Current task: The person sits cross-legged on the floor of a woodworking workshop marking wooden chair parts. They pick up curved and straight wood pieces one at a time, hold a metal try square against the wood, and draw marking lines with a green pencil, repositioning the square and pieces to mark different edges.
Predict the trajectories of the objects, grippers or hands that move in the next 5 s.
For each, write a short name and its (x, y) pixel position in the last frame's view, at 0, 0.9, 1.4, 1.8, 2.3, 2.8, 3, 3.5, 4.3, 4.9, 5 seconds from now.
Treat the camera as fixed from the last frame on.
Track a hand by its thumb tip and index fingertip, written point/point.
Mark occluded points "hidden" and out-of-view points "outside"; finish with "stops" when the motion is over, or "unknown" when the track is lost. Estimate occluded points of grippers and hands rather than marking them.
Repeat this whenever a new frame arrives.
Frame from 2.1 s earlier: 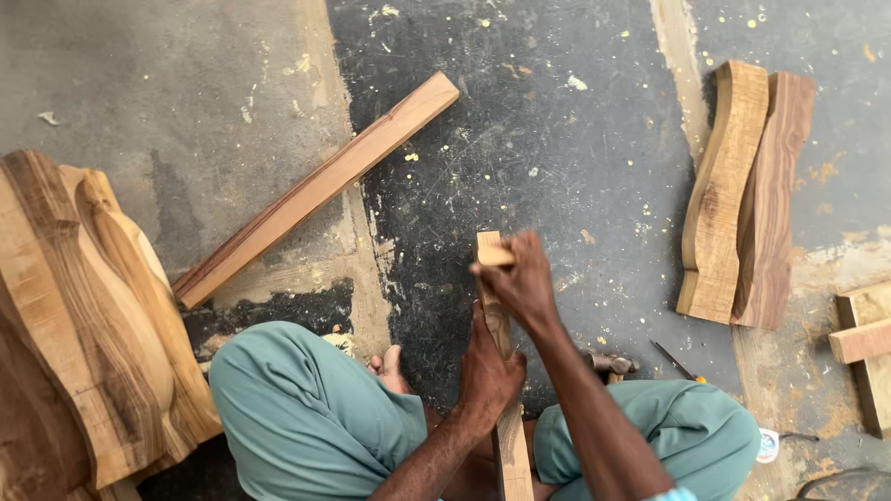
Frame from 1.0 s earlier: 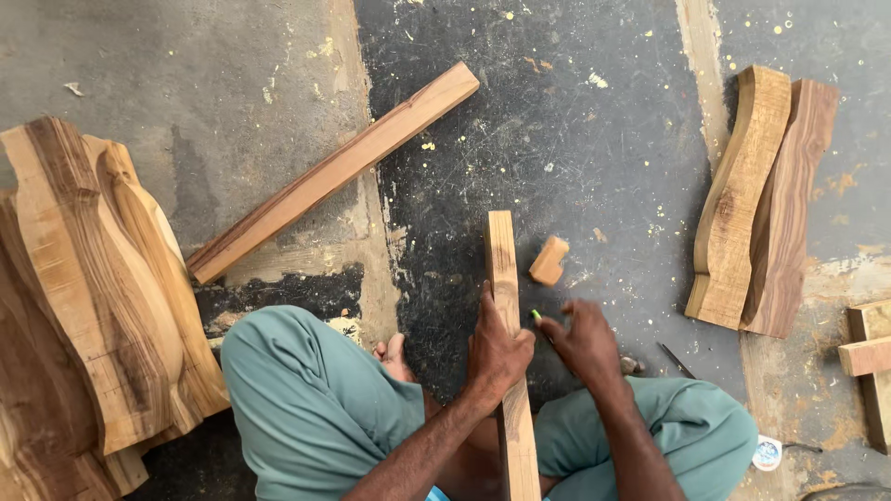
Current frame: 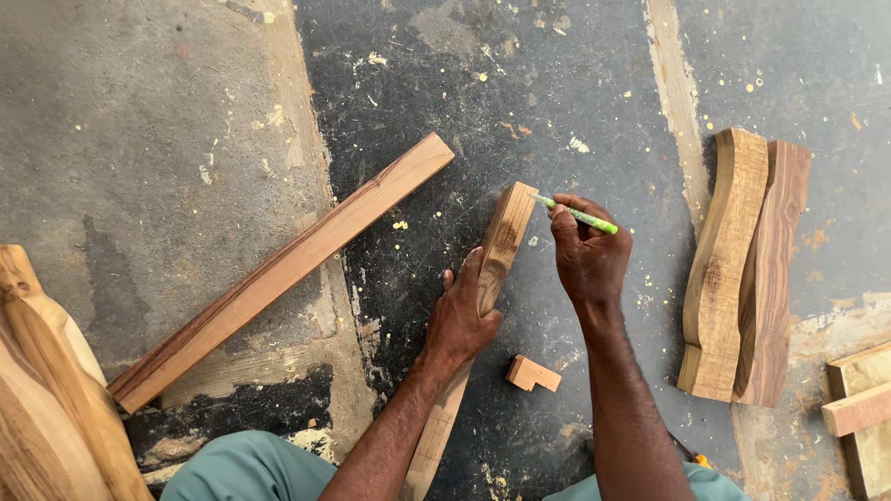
curved wooden chair piece with pencil marks: (466, 337) (484, 341) (486, 339) (485, 341) (482, 337) stops
green pencil: (575, 213) (538, 242) (555, 171) (539, 235) (558, 164) (582, 226) (573, 210) (558, 219) (539, 260) (544, 252) (566, 196)
left hand: (493, 314)/(476, 246) (511, 313)/(488, 246) (510, 314)/(486, 246) (510, 313)/(487, 246) (510, 312)/(485, 245) (508, 312)/(484, 244) stops
right hand: (562, 209)/(559, 197) (536, 238)/(536, 226) (557, 172)/(556, 181) (535, 229)/(536, 225) (560, 166)/(558, 172) (571, 221)/(571, 218) (574, 201)/(574, 196) (554, 217)/(553, 210) (536, 243)/(539, 237) (536, 244)/(539, 241) (560, 198)/(561, 202)

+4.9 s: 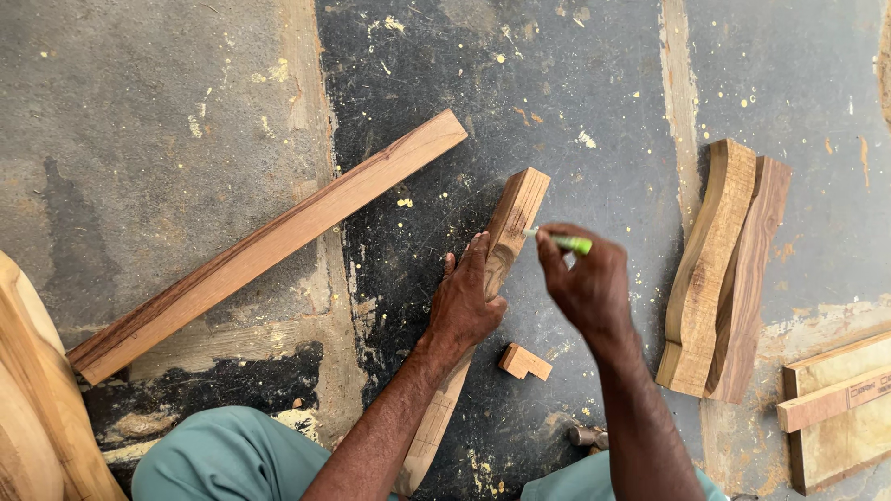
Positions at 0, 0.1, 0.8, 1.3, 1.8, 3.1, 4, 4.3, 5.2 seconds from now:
curved wooden chair piece with pencil marks: (466, 326) (465, 323) (419, 260) (352, 288) (369, 300) (369, 300) (362, 289) (362, 290) (359, 298)
green pencil: (560, 241) (581, 187) (577, 338) (576, 337) (617, 349) (567, 320) (545, 311) (545, 308) (574, 304)
left hand: (495, 300)/(480, 230) (494, 300)/(480, 231) (463, 263)/(478, 208) (385, 308)/(422, 268) outside outside (420, 311)/(435, 283) (413, 309)/(431, 286) (406, 318)/(426, 290)
right hand: (540, 234)/(542, 232) (565, 191)/(564, 195) (568, 347)/(560, 335) (564, 351)/(581, 332) (599, 343)/(585, 345) (532, 324)/(537, 311) (514, 314)/(510, 305) (512, 310)/(510, 305) (545, 307)/(537, 299)

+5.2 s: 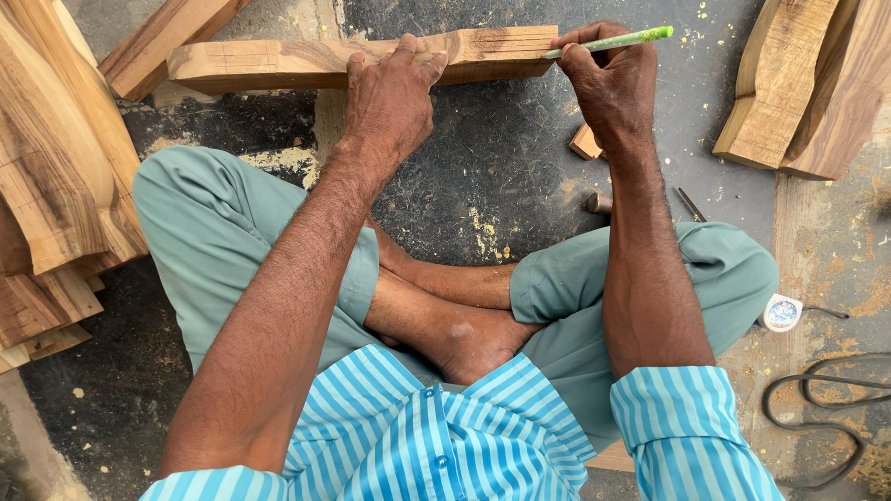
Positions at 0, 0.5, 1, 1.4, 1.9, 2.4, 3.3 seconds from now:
green pencil: (608, 43) (611, 38) (610, 39) (698, 59) (651, 88) (615, 110) (537, 192)
dark metal try square: hidden hidden hidden (224, 473) (267, 404) (223, 388) (521, 106)
left hand: (417, 91)/(439, 58) (417, 92)/(440, 61) (419, 90)/(444, 56) (178, 291)/(161, 291) (284, 437)/(277, 472) (279, 393)/(266, 406) (470, 75)/outside
right hand: (570, 52)/(562, 45) (573, 47)/(564, 40) (573, 51)/(563, 48) (685, 20)/(669, 11) (406, 138)/(429, 116) (594, 90)/(577, 85) (499, 176)/(511, 148)

